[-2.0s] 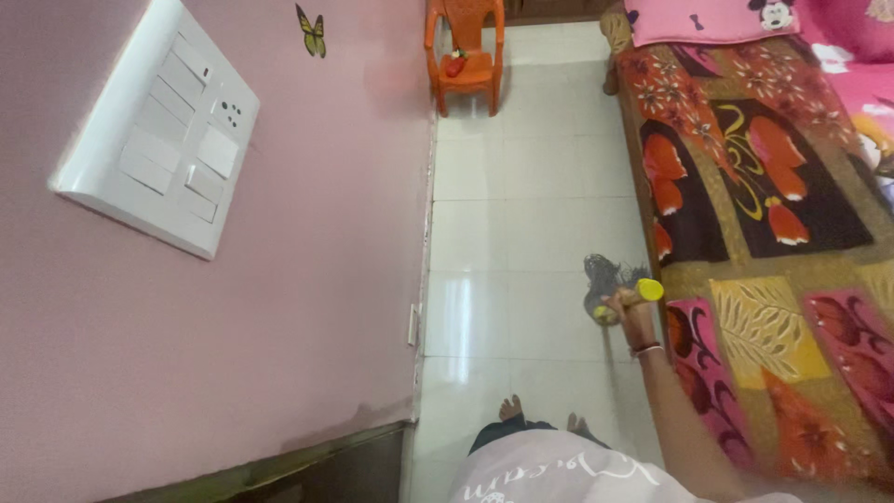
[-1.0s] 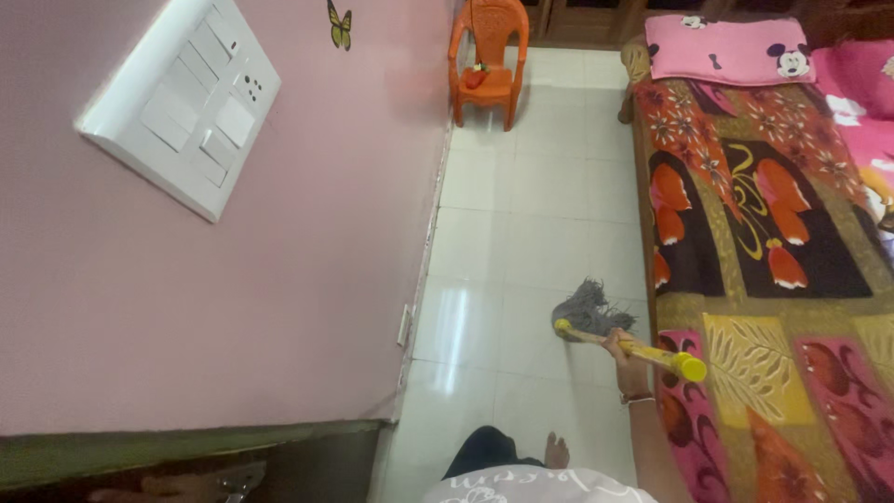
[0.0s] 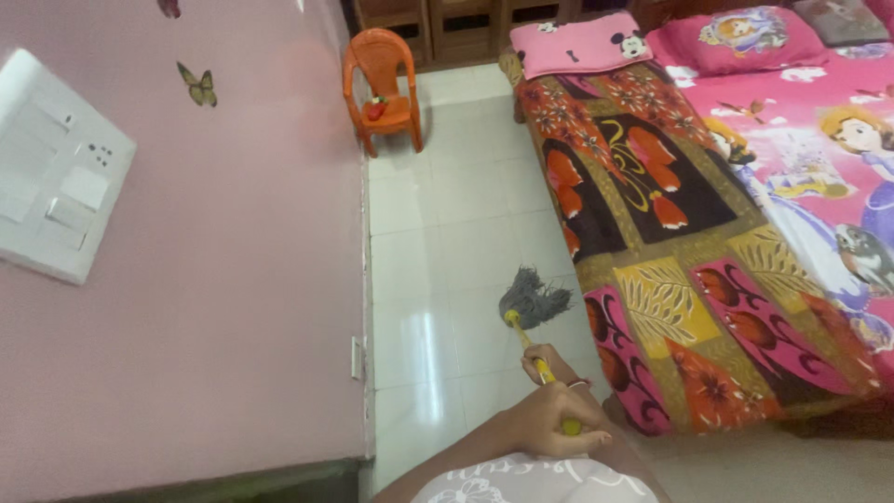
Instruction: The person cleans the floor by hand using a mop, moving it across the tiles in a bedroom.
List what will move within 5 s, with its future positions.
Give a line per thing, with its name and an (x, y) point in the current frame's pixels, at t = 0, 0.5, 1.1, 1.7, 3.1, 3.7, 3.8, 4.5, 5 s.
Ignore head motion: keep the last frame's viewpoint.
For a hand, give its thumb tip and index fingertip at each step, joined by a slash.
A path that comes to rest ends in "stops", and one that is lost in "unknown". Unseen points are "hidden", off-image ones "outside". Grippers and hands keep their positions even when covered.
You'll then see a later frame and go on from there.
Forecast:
string mop with yellow handle: (525, 340) (548, 343) (446, 346) (439, 427) (581, 425) (469, 447) (441, 465) (434, 489) (541, 465)
left hand: (598, 440)/(595, 441) (561, 419)/(540, 430) (518, 411)/(505, 432) (588, 493)/outside outside outside outside outside outside
right hand: (522, 364)/(526, 357) (525, 356)/(533, 364) (449, 369)/(455, 362) (454, 438)/(462, 439) (566, 428)/(579, 420) (469, 455)/(475, 442) (451, 478)/(453, 463) (455, 485)/(464, 476) (539, 470)/(548, 470)

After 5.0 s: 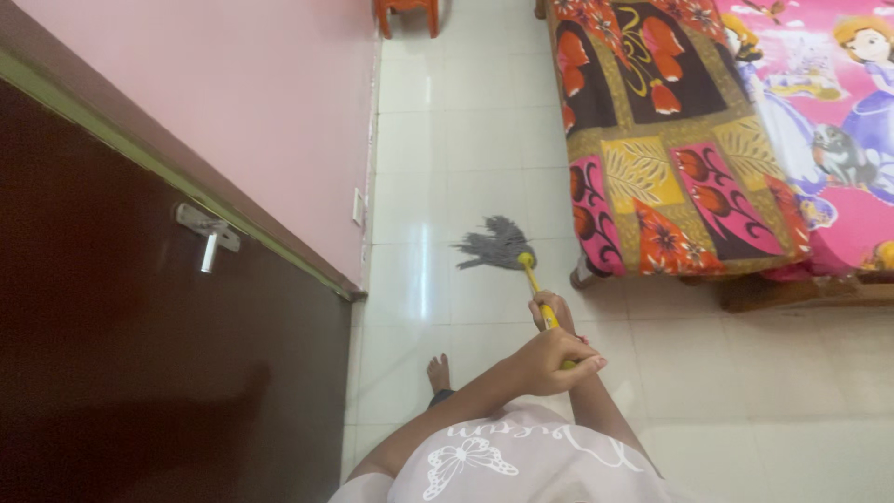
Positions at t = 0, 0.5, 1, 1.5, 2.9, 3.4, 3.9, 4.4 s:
string mop with yellow handle: (534, 282) (561, 303) (492, 305) (459, 348) (576, 370) (461, 360) (409, 409) (488, 422)
left hand: (598, 365)/(578, 375) (614, 380)/(585, 390) (573, 357)/(551, 380) (611, 412)/(600, 426) (613, 455)/(604, 465) (513, 435)/(498, 456) (492, 489)/(497, 492) outside
right hand: (530, 303)/(538, 303) (544, 320)/(557, 313) (487, 316)/(493, 310) (465, 359)/(474, 356) (548, 369)/(554, 369) (455, 366)/(459, 356) (425, 407)/(429, 400) (495, 432)/(498, 422)

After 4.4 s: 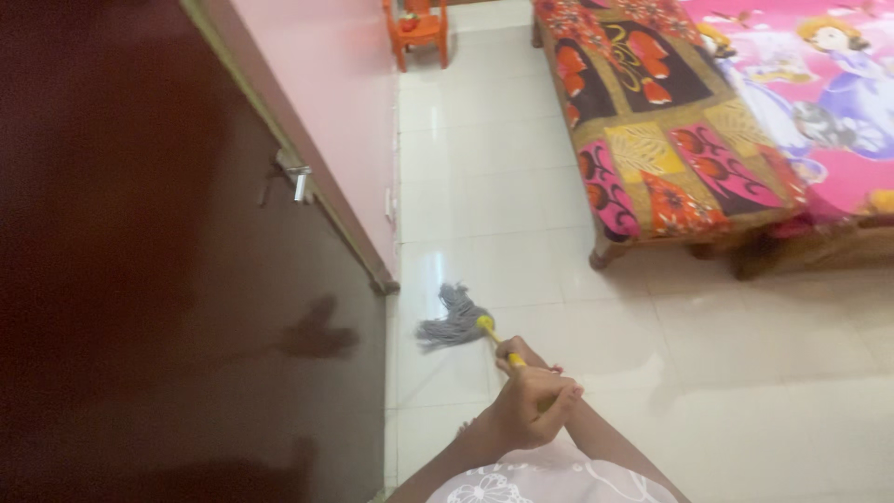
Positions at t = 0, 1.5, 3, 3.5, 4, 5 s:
string mop with yellow handle: (494, 338) (542, 317) (597, 337) (714, 385) (640, 335) (460, 232)
left hand: (574, 389)/(564, 406) (608, 403)/(584, 418) (706, 430)/(687, 439) (776, 480)/(738, 484) (696, 396)/(664, 413) (477, 203)/(480, 230)
right hand: (500, 367)/(501, 359) (527, 339)/(534, 343) (594, 361)/(599, 355) (679, 405)/(694, 400) (608, 360)/(621, 348) (457, 251)/(447, 251)

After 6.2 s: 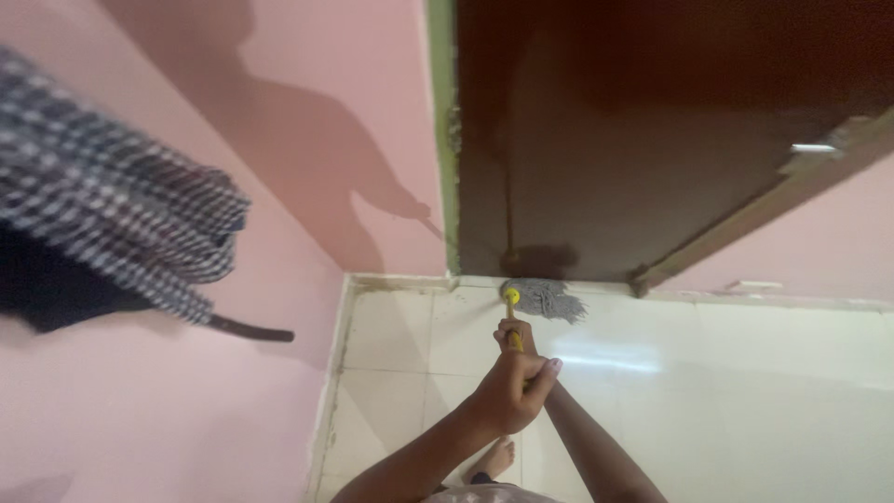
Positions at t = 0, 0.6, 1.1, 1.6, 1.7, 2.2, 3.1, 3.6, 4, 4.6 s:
string mop with yellow handle: (511, 310) (414, 354) (326, 357) (301, 385) (299, 381) (421, 297) (614, 345) (499, 325) (314, 405) (333, 449)
left hand: (559, 366)/(542, 392) (416, 404)/(426, 429) (346, 383)/(351, 422) (354, 394)/(360, 425) (354, 396)/(354, 425) (432, 351)/(421, 353) (607, 321)/(575, 339) (487, 330)/(477, 366) (333, 406)/(348, 435) (372, 411)/(379, 448)
right hand: (491, 326)/(502, 323) (422, 381)/(425, 374) (358, 387)/(353, 374) (341, 417)/(336, 407) (342, 408)/(338, 400) (426, 330)/(430, 324) (577, 322)/(581, 326) (500, 318)/(486, 326) (353, 420)/(351, 417) (382, 444)/(382, 434)

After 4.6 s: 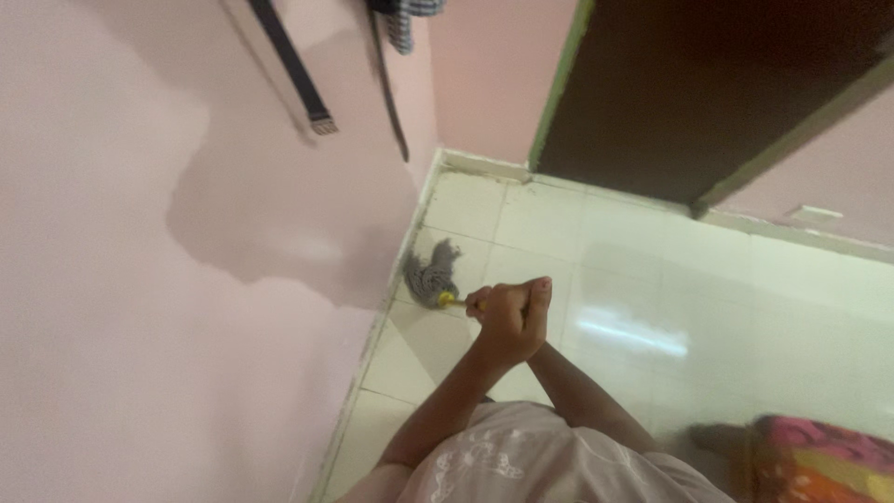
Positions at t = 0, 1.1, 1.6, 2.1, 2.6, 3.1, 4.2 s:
string mop with yellow handle: (455, 300) (678, 360) (639, 423) outside outside outside outside
left hand: (545, 283)/(537, 317) (743, 455)/(700, 444) outside/(587, 488) outside outside outside outside
right hand: (478, 309)/(479, 301) (629, 358)/(635, 360) (576, 395)/(581, 398) (512, 492)/outside outside outside outside

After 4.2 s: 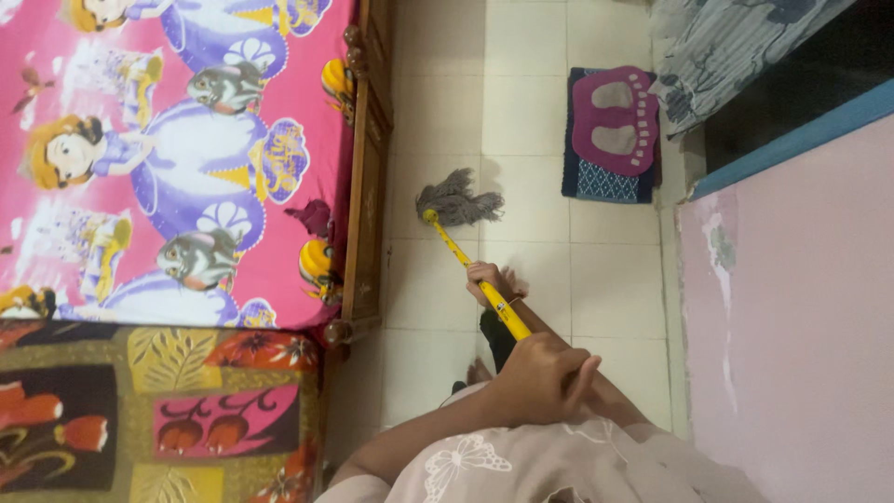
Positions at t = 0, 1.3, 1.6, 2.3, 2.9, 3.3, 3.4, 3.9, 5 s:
string mop with yellow handle: (457, 251) outside outside outside outside outside outside outside outside
left hand: (594, 365)/(576, 381) outside outside outside outside outside outside outside outside
right hand: (468, 284)/(479, 285) (541, 16)/(546, 17) outside outside outside outside outside outside outside

